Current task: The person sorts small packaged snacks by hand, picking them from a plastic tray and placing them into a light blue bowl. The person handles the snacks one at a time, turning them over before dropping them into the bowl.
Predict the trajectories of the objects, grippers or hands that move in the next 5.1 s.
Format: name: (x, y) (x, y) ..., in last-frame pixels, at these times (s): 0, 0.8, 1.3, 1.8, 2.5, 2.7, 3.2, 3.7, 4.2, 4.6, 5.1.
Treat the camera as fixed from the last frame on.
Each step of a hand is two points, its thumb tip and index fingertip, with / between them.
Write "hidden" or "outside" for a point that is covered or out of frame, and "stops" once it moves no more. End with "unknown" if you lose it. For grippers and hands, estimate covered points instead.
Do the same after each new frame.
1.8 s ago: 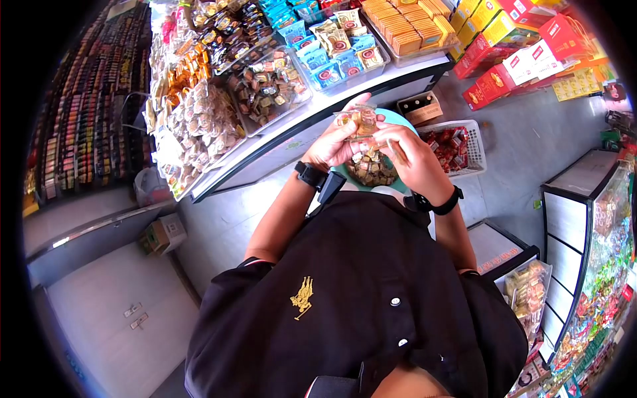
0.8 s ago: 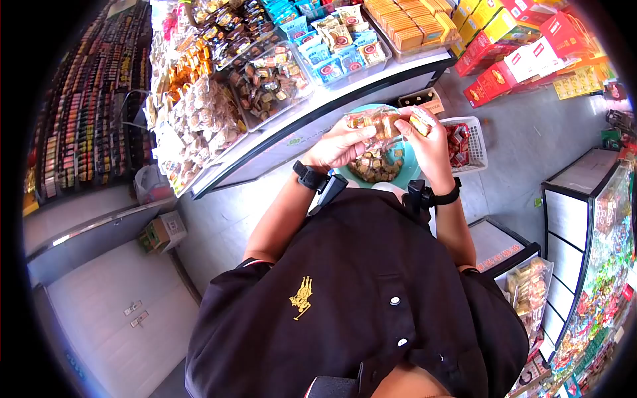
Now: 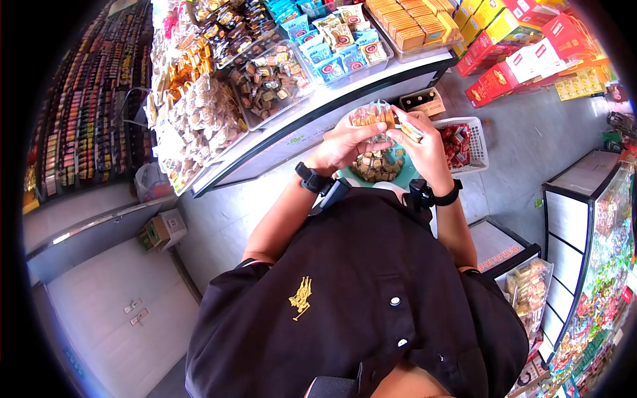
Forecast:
stack of clear-wrapped biscuits: (371, 118) (364, 107) (367, 114) (375, 127) (369, 127) (371, 129) (377, 141) (384, 144) (397, 143) (402, 147) (409, 148)
left hand: (381, 124)/(390, 111) (379, 113)/(372, 102) (378, 119)/(379, 108) (381, 130)/(390, 118) (368, 125)/(381, 116) (370, 127)/(383, 119) (380, 142)/(391, 131) (382, 138)/(386, 124) (393, 170)/(397, 110) (399, 172)/(404, 113) (405, 170)/(414, 124)
right hand: (392, 133)/(395, 110) (398, 131)/(400, 112) (406, 131)/(411, 111) (417, 132)/(412, 122) (389, 150)/(392, 112) (388, 150)/(391, 108) (370, 161)/(380, 110) (376, 158)/(386, 124) (389, 160)/(404, 124) (392, 164)/(409, 119) (401, 169)/(422, 113)

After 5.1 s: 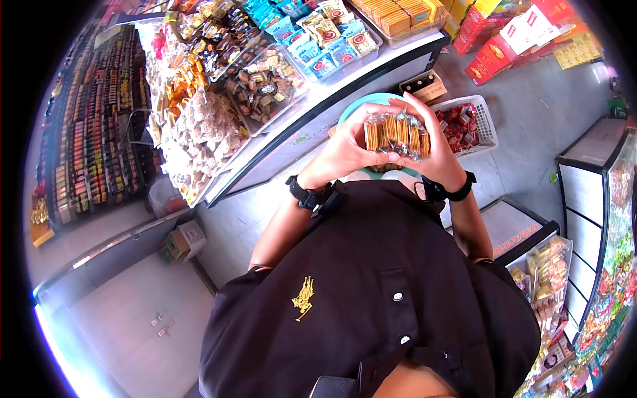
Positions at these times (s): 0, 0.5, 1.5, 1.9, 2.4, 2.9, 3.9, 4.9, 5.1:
stack of clear-wrapped biscuits: (396, 135) (393, 128) (355, 146) hidden hidden hidden hidden hidden hidden
handful of small wrapped snacks: hidden hidden hidden hidden hidden hidden (249, 70) (272, 91) (294, 93)
left hand: (395, 159)/(399, 110) (390, 142)/(390, 120) (344, 151)/(352, 147) (313, 177)/(313, 174) (285, 142)/(286, 138) (251, 91)/(244, 87) (246, 77)/(241, 75) (269, 98)/(267, 88) (290, 100)/(289, 90)
right hand: (390, 158)/(405, 97) (390, 151)/(401, 111) (353, 145)/(359, 134) (367, 137)/(367, 130) (338, 114)/(337, 111) (275, 72)/(276, 66) (254, 74)/(253, 60) (278, 98)/(276, 90) (299, 97)/(300, 92)

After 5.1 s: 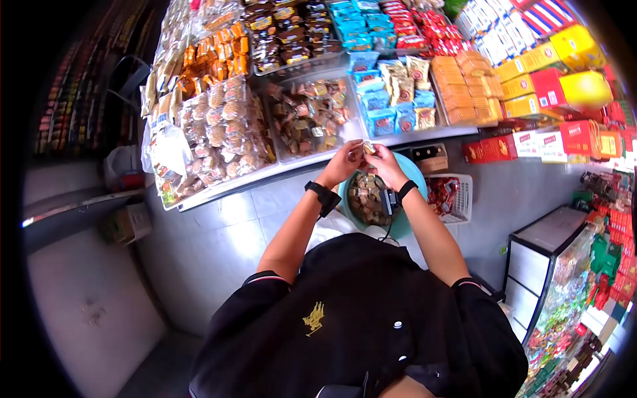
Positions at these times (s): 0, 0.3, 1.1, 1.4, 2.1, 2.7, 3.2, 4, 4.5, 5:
handful of small wrapped snacks: (365, 149) (407, 180) (436, 212) (433, 216) (440, 227) (437, 224) (420, 207) hidden hidden hidden
left hand: (363, 159)/(364, 145) (407, 189)/(403, 180) (432, 229)/(425, 203) (430, 231)/(424, 212) (439, 234)/(437, 230) (438, 228)/(439, 224) (421, 221)/(418, 214) unknown
right hand: (367, 155)/(366, 147) (417, 181)/(410, 174) (455, 205)/(449, 197) (456, 208)/(448, 203) (459, 217)/(452, 207) (447, 226)/(442, 216) (418, 213)/(419, 203) (551, 382)/(577, 370) unknown

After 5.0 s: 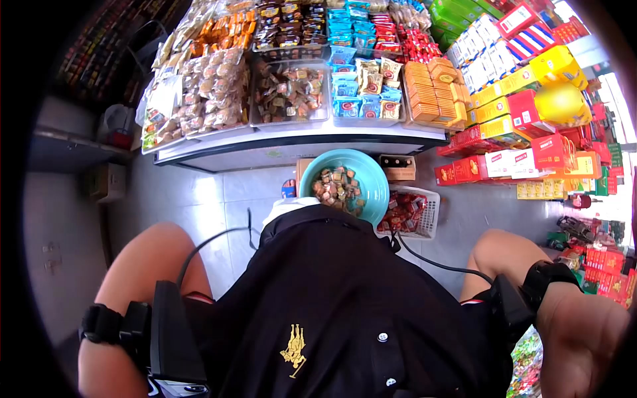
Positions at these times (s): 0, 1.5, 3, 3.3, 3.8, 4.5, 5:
handful of small wrapped snacks: hidden (293, 73) (292, 92) (301, 92) (346, 135) (387, 192) (366, 193)

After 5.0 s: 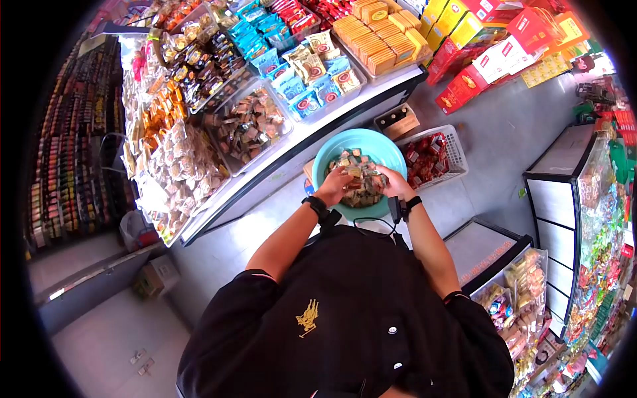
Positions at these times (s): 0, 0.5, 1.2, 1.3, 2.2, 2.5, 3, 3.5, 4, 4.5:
handful of small wrapped snacks: (365, 179) (351, 184) (353, 182) (356, 183) (347, 182) hidden hidden hidden hidden hidden
handful of small wrapped snacks: hidden hidden hidden hidden hidden hidden hidden (263, 132) (256, 129) (284, 139)
left hand: (352, 175)/(354, 166) (340, 184)/(342, 178) (353, 188)/(351, 178) (354, 183)/(351, 177) (324, 180)/(329, 176) (294, 171)/(298, 166) (247, 141)/(248, 139) (259, 128)/(262, 132) (249, 130)/(255, 134) (267, 133)/(275, 135)
right hand: (379, 167)/(373, 166) (356, 167)/(350, 169) (362, 169)/(351, 179) (365, 170)/(354, 181) (362, 172)/(360, 169) (341, 162)/(341, 164) (260, 124)/(263, 127) (258, 119)/(262, 127) (255, 113)/(254, 121) (292, 121)/(288, 130)

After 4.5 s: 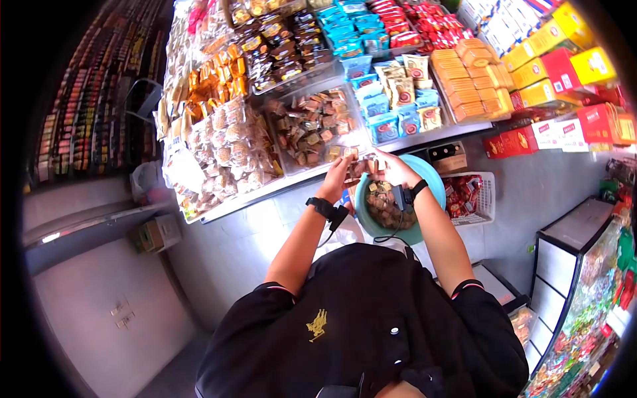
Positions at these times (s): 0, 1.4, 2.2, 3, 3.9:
handful of small wrapped snacks: (364, 166) (417, 221) hidden hidden hidden
handful of small wrapped snacks: hidden hidden hidden (303, 112) (315, 118)
left hand: (350, 155)/(355, 158) (415, 224)/(417, 211) (347, 185)/(350, 180) (296, 114)/(283, 104) (318, 126)/(309, 115)
right hand: (378, 150)/(369, 156) (425, 210)/(418, 209) (386, 174)/(384, 172) (309, 105)/(322, 88) (318, 116)/(326, 111)

